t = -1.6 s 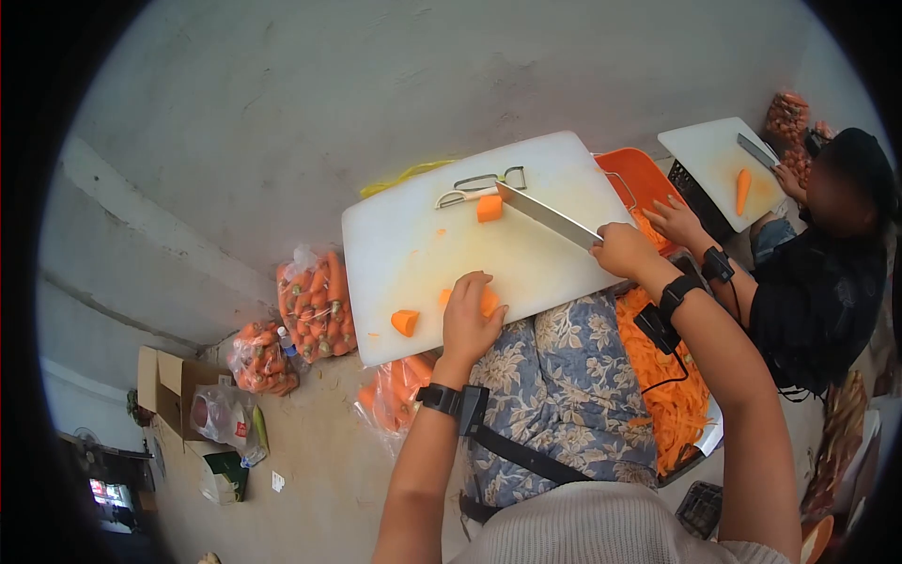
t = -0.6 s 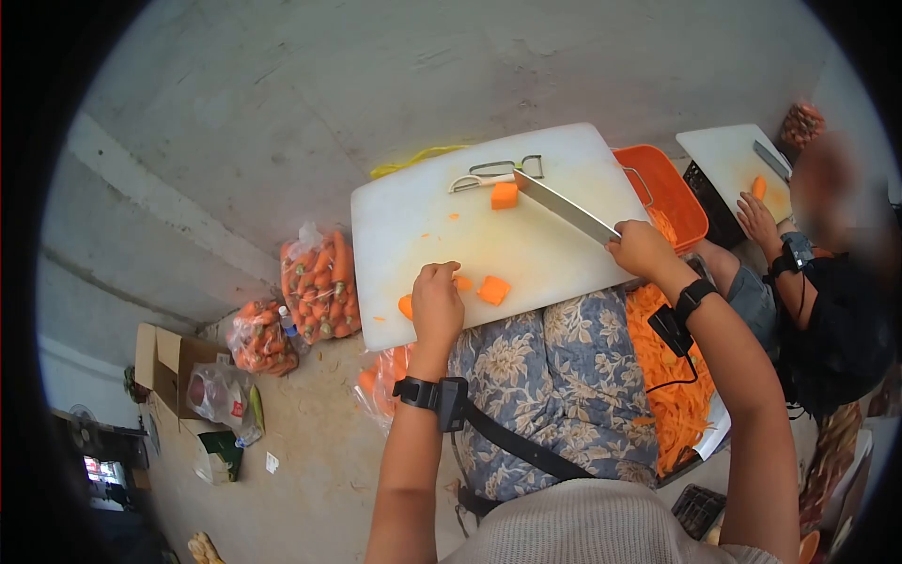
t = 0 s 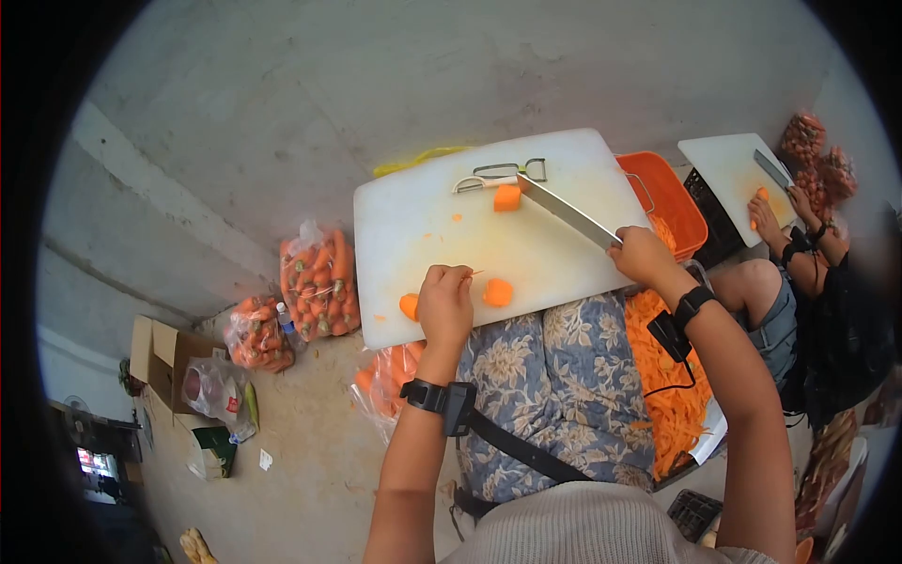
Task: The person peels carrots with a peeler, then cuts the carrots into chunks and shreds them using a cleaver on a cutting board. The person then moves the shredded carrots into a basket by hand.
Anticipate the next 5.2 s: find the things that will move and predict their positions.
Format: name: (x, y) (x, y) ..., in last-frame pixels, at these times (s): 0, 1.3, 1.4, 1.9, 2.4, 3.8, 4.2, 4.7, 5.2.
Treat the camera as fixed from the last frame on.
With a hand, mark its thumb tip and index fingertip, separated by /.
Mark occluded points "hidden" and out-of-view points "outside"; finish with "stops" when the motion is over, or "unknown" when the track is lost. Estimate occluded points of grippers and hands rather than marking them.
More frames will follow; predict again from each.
steel cleaver: (571, 213) (485, 284) (482, 289) (509, 303) (482, 311) (489, 319) (463, 304) (489, 309) (488, 314)
left hand: (469, 285)/(468, 278) (501, 307)/(496, 289) (499, 309)/(498, 292) (496, 322)/(497, 303) stops
right hand: (612, 250)/(619, 247) (564, 299)/(556, 283) (561, 301)/(550, 285) (588, 306)/(563, 281) (564, 297)/(538, 280) (572, 296)/(544, 280) (538, 287)/(530, 281) (567, 291)/(547, 284) (570, 297)/(548, 284)

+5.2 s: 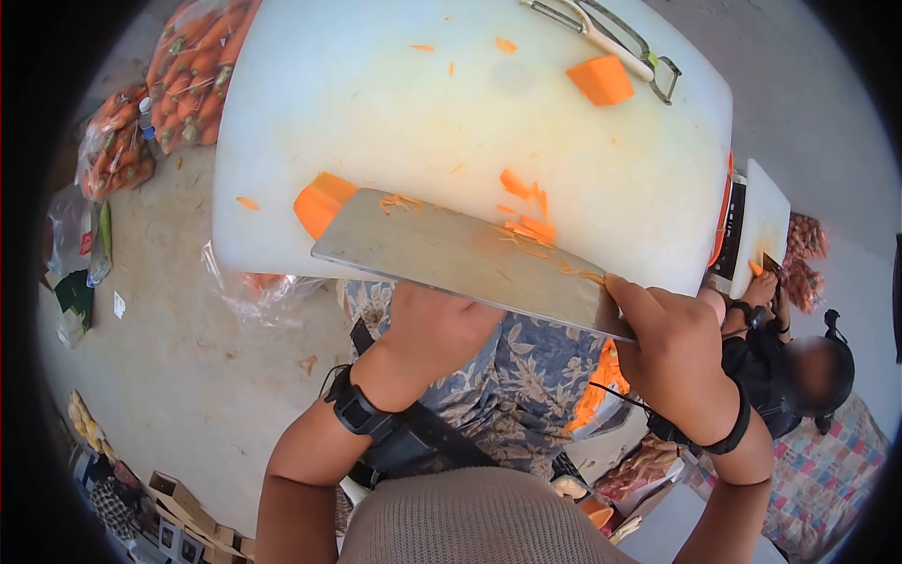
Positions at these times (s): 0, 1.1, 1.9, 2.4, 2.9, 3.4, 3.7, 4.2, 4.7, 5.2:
steel cleaver: (476, 261) (438, 241) (479, 266) (449, 250) (434, 245) (437, 245) (452, 271) (445, 249) (427, 246) (451, 262)
right hand: (630, 331)/(621, 302) (597, 310)/(594, 301) (629, 340)/(622, 322) (606, 322)/(606, 318) (599, 318)/(580, 288) (591, 317)/(589, 310) (621, 343)/(606, 320) (610, 332)/(590, 302) (597, 326)/(579, 293) (617, 348)/(598, 314)

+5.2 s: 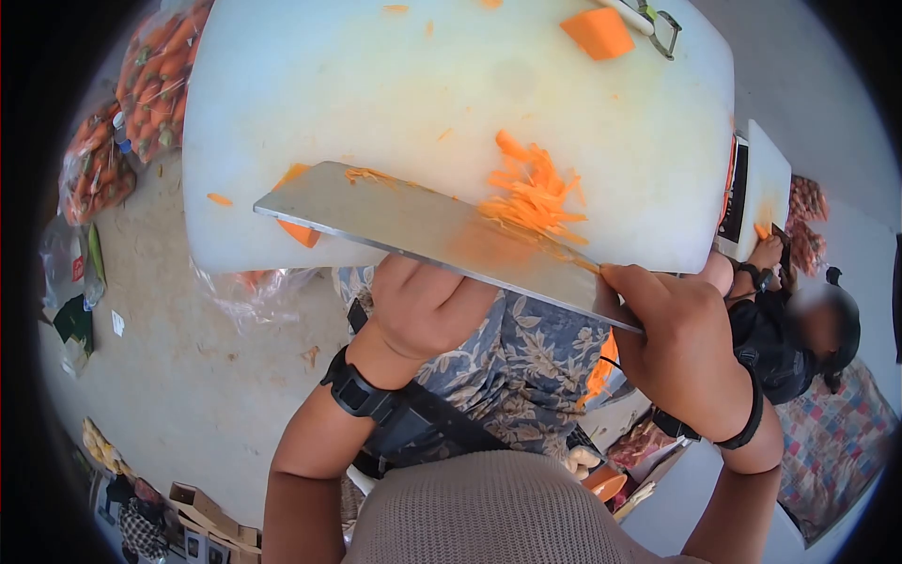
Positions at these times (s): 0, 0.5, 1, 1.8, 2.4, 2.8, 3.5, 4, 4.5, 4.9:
steel cleaver: (443, 235) (441, 245) (401, 211) (435, 148) (528, 214) (555, 199) (767, 207) (717, 170) (552, 221) (455, 233)
stack of carrot slices: (533, 196) (530, 196) (530, 192) (544, 185) (595, 235) hidden hidden hidden hidden hidden
peeled carrot chunk: (297, 228) (297, 228) (297, 228) (297, 228) (322, 214) (325, 173) (311, 181) (424, 176) (462, 206) (492, 191)
left hand: (473, 263)/(500, 246) (473, 268)/(495, 249) (479, 255)/(500, 237) (499, 238)/(503, 231) (356, 255)/(329, 231) (338, 208)/(317, 147) (328, 213)/(300, 144) (437, 214)/(411, 132) (474, 238)/(459, 192) (476, 255)/(481, 228)
right hand: (631, 319)/(609, 283) (629, 319)/(616, 299) (590, 287)/(573, 257) (544, 257)/(562, 248) (571, 333)/(581, 321) (572, 282)/(575, 282) (737, 229)/(730, 245) (696, 249)/(687, 260) (619, 302)/(637, 295) (614, 333)/(617, 298)

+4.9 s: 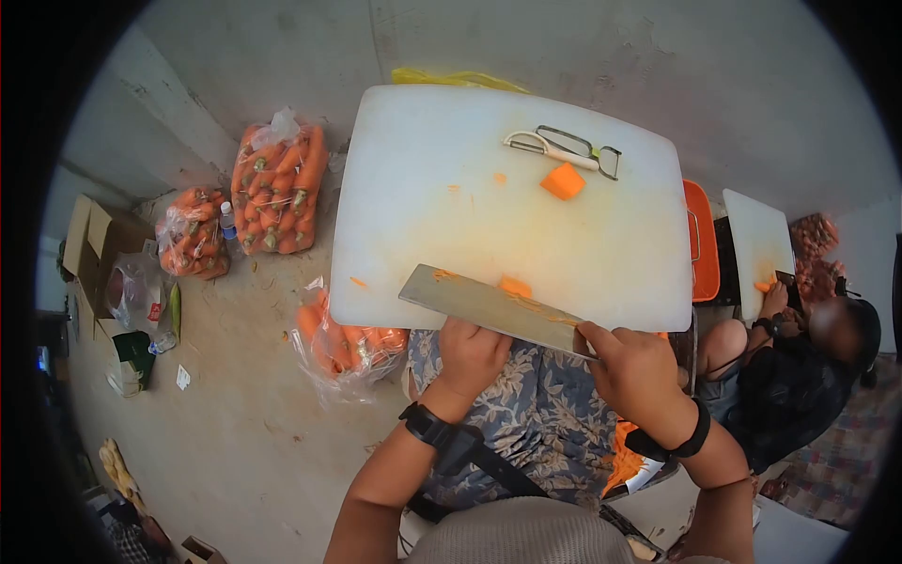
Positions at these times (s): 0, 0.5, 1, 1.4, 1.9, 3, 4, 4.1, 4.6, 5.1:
steel cleaver: (493, 307) (503, 328) (485, 320) (474, 326) (485, 331) (485, 346) (475, 339) (477, 337) (476, 326) (472, 318)
peeled carrot chunk: (514, 289) (521, 296) (525, 296) (524, 294) (528, 300) (524, 297) (525, 293) (526, 293) stops
left hand: (508, 327)/(508, 308) (510, 340)/(510, 319) (510, 339)/(513, 323) (510, 343)/(512, 323) (513, 358)/(513, 332) (497, 358)/(494, 320) (506, 336)/(509, 305) (508, 338)/(509, 305) (511, 346)/(510, 327) (513, 339)/(510, 318)
right hand: (597, 360)/(588, 332) (614, 363)/(591, 325) (594, 345)/(571, 309) (591, 346)/(565, 310) (606, 352)/(578, 312) (607, 358)/(578, 316) (604, 362)/(573, 322) (603, 362)/(575, 320) (605, 358)/(576, 317) (593, 344)/(571, 312)

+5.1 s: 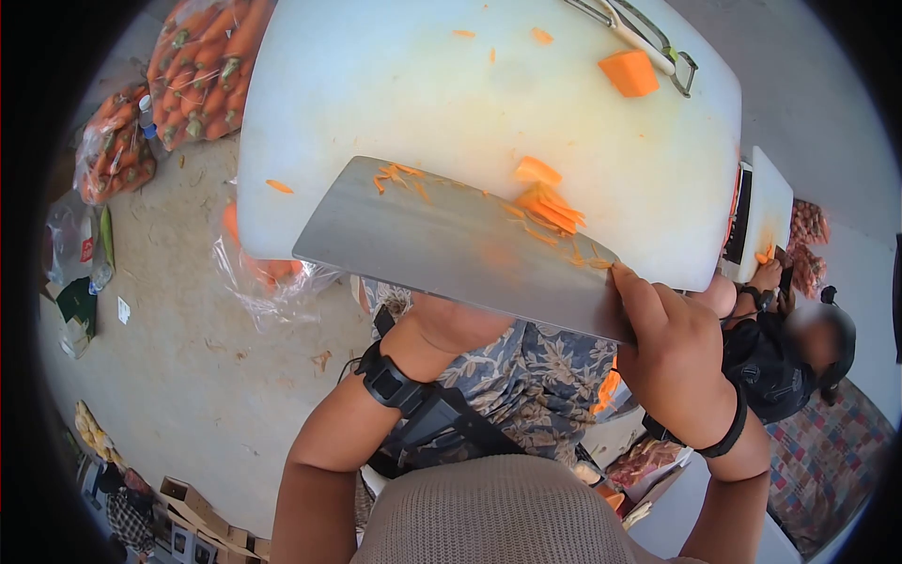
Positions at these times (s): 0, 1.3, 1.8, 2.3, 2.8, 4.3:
steel cleaver: (462, 245) (479, 246) (483, 243) (435, 185) (457, 254) (434, 236)
left hand: (516, 277)/(517, 249) (521, 254)/(527, 235) (517, 254)/(524, 239) (523, 257)/(534, 243) (517, 263)/(521, 244) (514, 263)/(526, 247)
right hand: (636, 318)/(622, 270) (625, 323)/(625, 280) (636, 324)/(632, 279) (597, 262)/(593, 243) (629, 323)/(619, 271) (616, 318)/(601, 268)

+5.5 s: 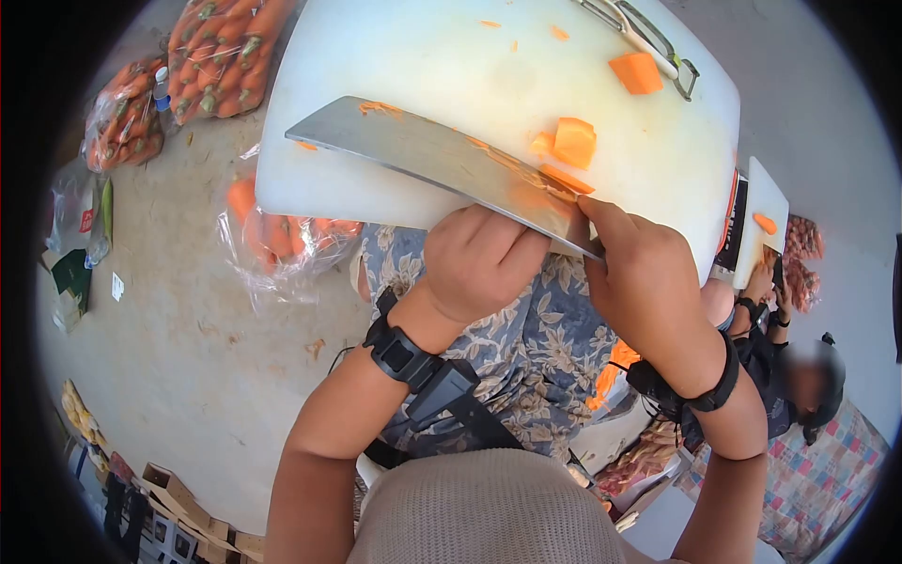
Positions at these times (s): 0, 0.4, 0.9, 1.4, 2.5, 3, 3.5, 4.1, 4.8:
steel cleaver: (444, 164) (471, 204) (473, 175) (447, 198) (462, 209) (466, 182) (446, 165) (522, 175) (651, 185)
left hand: (531, 234)/(542, 217) (525, 241)/(537, 225) (525, 236)/(537, 222) (530, 239)/(538, 217) (532, 247)/(541, 226) (532, 236)/(535, 227) (529, 235)/(543, 219) (543, 233)/(553, 211) (464, 182)/(450, 173)
right hand: (600, 252)/(596, 229) (636, 300)/(625, 250) (620, 273)/(604, 232) (623, 294)/(604, 241) (640, 315)/(617, 255) (622, 280)/(612, 244) (595, 244)/(588, 220) (622, 275)/(624, 258) (682, 264)/(682, 254)

